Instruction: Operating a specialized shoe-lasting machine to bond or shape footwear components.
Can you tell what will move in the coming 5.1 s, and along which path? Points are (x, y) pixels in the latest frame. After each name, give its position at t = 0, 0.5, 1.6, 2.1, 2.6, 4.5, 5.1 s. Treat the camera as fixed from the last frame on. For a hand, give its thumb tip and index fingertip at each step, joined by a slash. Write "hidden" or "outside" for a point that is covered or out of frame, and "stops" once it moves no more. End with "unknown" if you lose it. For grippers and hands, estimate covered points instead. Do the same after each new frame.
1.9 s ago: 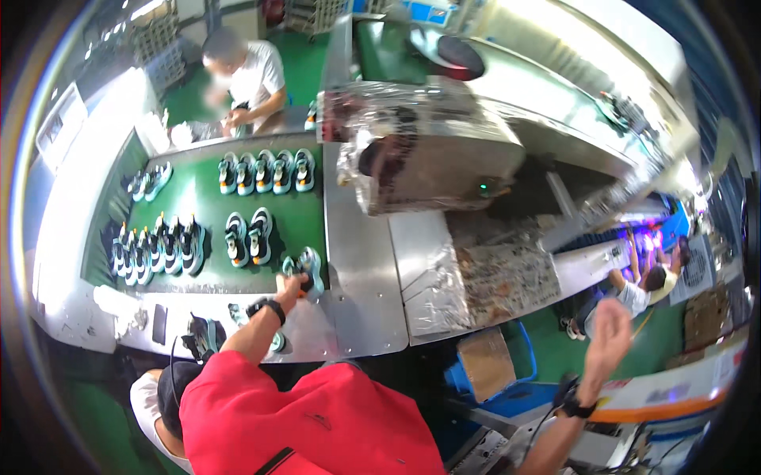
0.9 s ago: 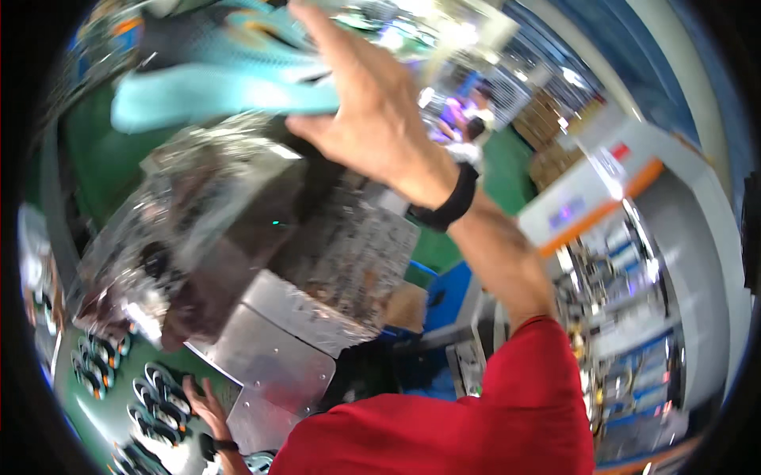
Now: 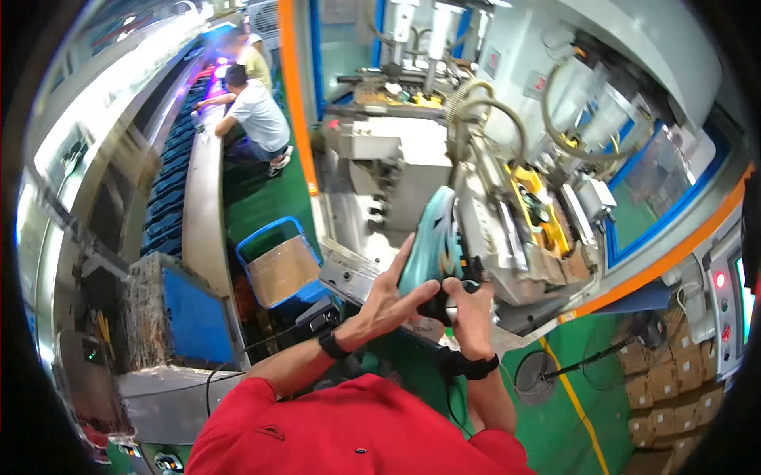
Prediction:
black and turquoise sneaker: (436, 255) (555, 284) (464, 173) (464, 152) (464, 152) hidden hidden
black and turquoise sneaker: (534, 208) (487, 188) (289, 220) (314, 244) (304, 249) (251, 426) (185, 456)
left hand: (428, 284)/(407, 237) (493, 206)/(475, 196) (265, 267)/(266, 263) (281, 284)/(288, 282) (284, 286)/(291, 283) (261, 422)/(266, 424) (189, 452)/(195, 454)
right hand: (443, 282)/(454, 261) (556, 304)/(574, 297) (466, 180)/(482, 174) (367, 284)/(371, 275) (441, 171)/(441, 167) (484, 105)/(490, 96) (41, 255)/(41, 239)

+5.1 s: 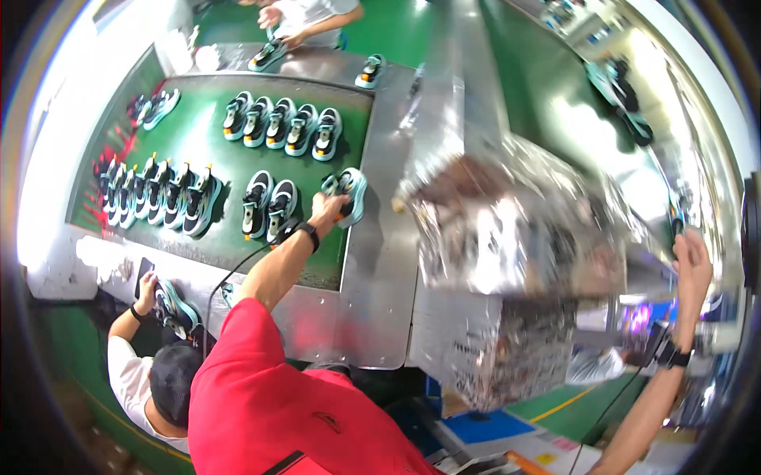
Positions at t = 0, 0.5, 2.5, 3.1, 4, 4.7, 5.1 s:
black and turquoise sneaker: (345, 196) (345, 142) stops
black and turquoise sneaker: (618, 95) (619, 82) outside outside outside hidden hidden
black and turquoise sneaker: hidden hidden outside outside (430, 466) (356, 260) (365, 150)
left hand: (346, 198)/(340, 200) (364, 204)/(356, 188) outside outside (422, 472)/(417, 467) (356, 263)/(351, 264) (362, 163)/(355, 157)
right hand: (681, 241)/(685, 235) (609, 90)/(623, 85) outside outside (420, 473)/(424, 472) (641, 351)/(653, 340) (589, 65)/(594, 39)

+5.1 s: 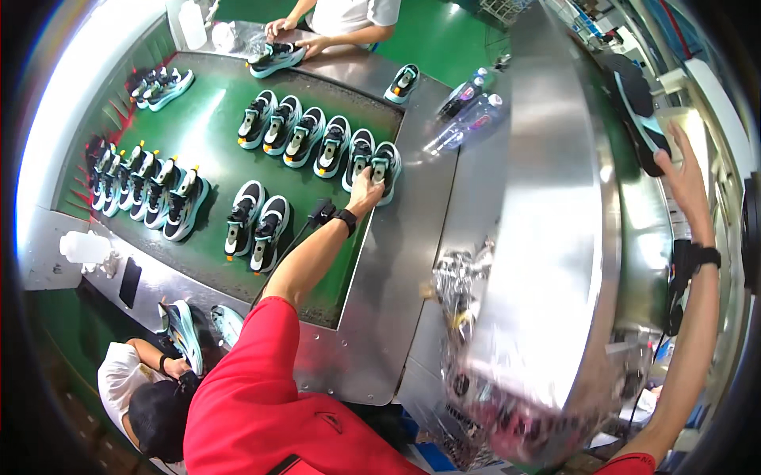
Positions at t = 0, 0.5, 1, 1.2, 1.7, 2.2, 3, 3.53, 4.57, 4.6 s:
black and turquoise sneaker: (384, 171) (371, 161) stops
black and turquoise sneaker: (636, 113) (647, 154) hidden hidden outside outside outside outside hidden hidden
black and turquoise sneaker: hidden hidden hidden hidden hidden outside outside outside (287, 259) (282, 255)
left hand: (378, 187)/(372, 178) (354, 332)/(354, 330) (463, 436)/(480, 399) outside/(580, 443) outside outside outside outside (290, 262)/(276, 244) (290, 258)/(277, 239)
right hand: (658, 151)/(669, 121) (644, 141)/(653, 115) unknown

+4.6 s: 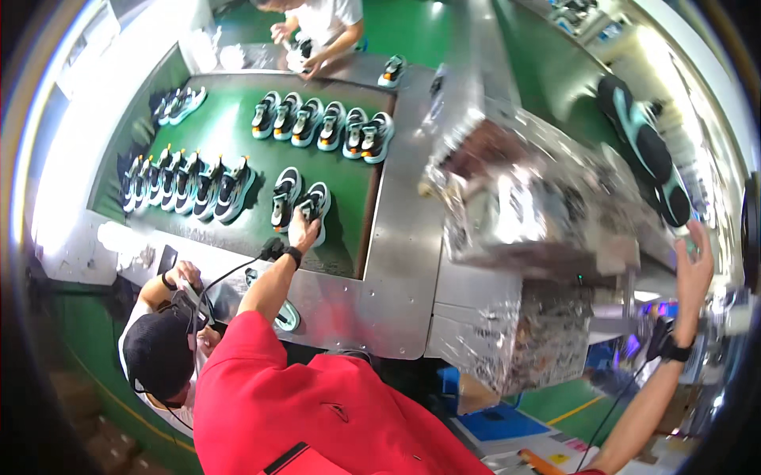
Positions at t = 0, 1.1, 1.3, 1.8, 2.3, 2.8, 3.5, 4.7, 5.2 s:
black and turquoise sneaker: (634, 128) (587, 440) outside outside outside outside outside stops
left hand: (320, 225)/(306, 210) (529, 366)/(525, 387) outside outside outside outside (491, 472)/(490, 470) outside (418, 468)/(430, 462)
right hand: (682, 246)/(692, 227) (589, 435)/(619, 434) outside outside outside outside outside unknown

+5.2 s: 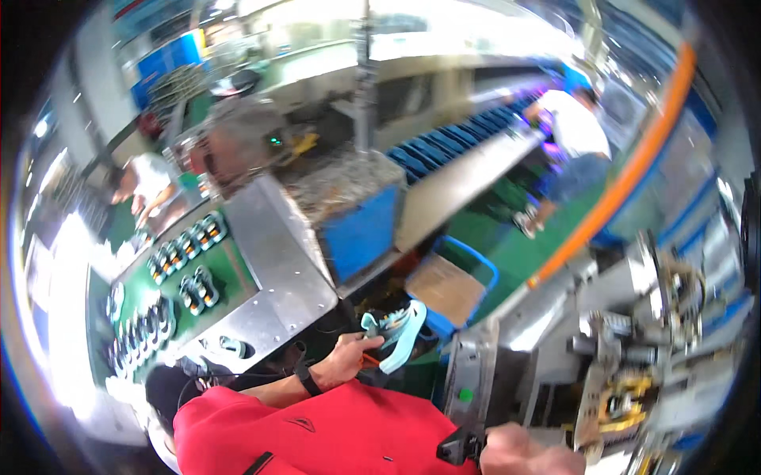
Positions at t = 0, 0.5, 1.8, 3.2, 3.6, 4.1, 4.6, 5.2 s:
black and turquoise sneaker: hidden hidden hidden (620, 418) (618, 411) (589, 322) (462, 318) (258, 294)
black and turquoise sneaker: (396, 334) (304, 297) (203, 287) stops
black and turquoise sneaker: (235, 84) (235, 84) (246, 77) outside outside (594, 421) (597, 410) hidden
left hand: (381, 353)/(386, 339) (297, 298)/(300, 302) (278, 256)/(279, 263) (593, 428)/(596, 405) (592, 420)/(588, 419) (510, 324)/(513, 319) (417, 332)/(420, 335) (278, 306)/(276, 313)
right hand: (514, 439)/(576, 432) (337, 276)/(265, 281) (262, 79)/(256, 54) outside outside (602, 416)/(611, 426) (479, 382)/(484, 375) (482, 289)/(485, 285)

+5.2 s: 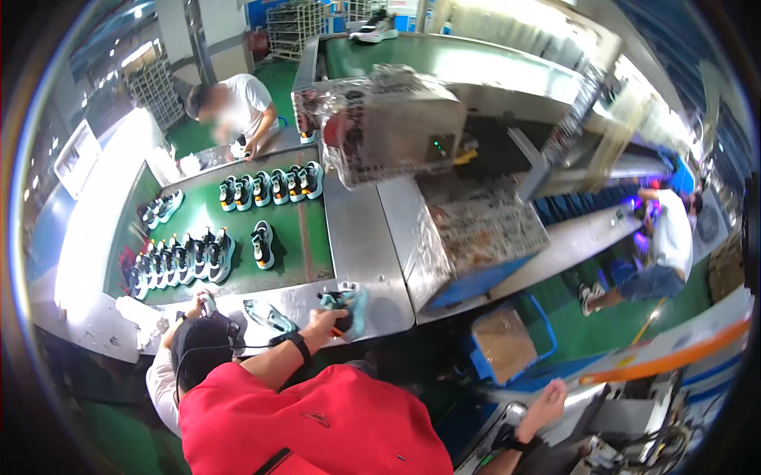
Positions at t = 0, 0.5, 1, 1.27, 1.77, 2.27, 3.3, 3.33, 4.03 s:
black and turquoise sneaker: (342, 309) (272, 225) (267, 212) (269, 223) (285, 210) hidden hidden hidden hidden
black and turquoise sneaker: hidden hidden hidden hidden hidden hidden outside outside (588, 416)
black and turquoise sneaker: (375, 28) (375, 28) (389, 31) (396, 32) (489, 40) (562, 432) outside outside outside
left hand: (346, 311)/(339, 313) (291, 259)/(276, 252) (293, 257)/(276, 252) (284, 263)/(268, 256) (394, 262)/(405, 256) (553, 427)/(562, 425) outside outside (534, 381)/(533, 377)
right hand: (553, 385)/(556, 381) (465, 34)/(432, 16) (412, 18)/(400, 13) (422, 34)/(418, 25) (507, 86)/(528, 50) (544, 462)/(578, 454) unknown

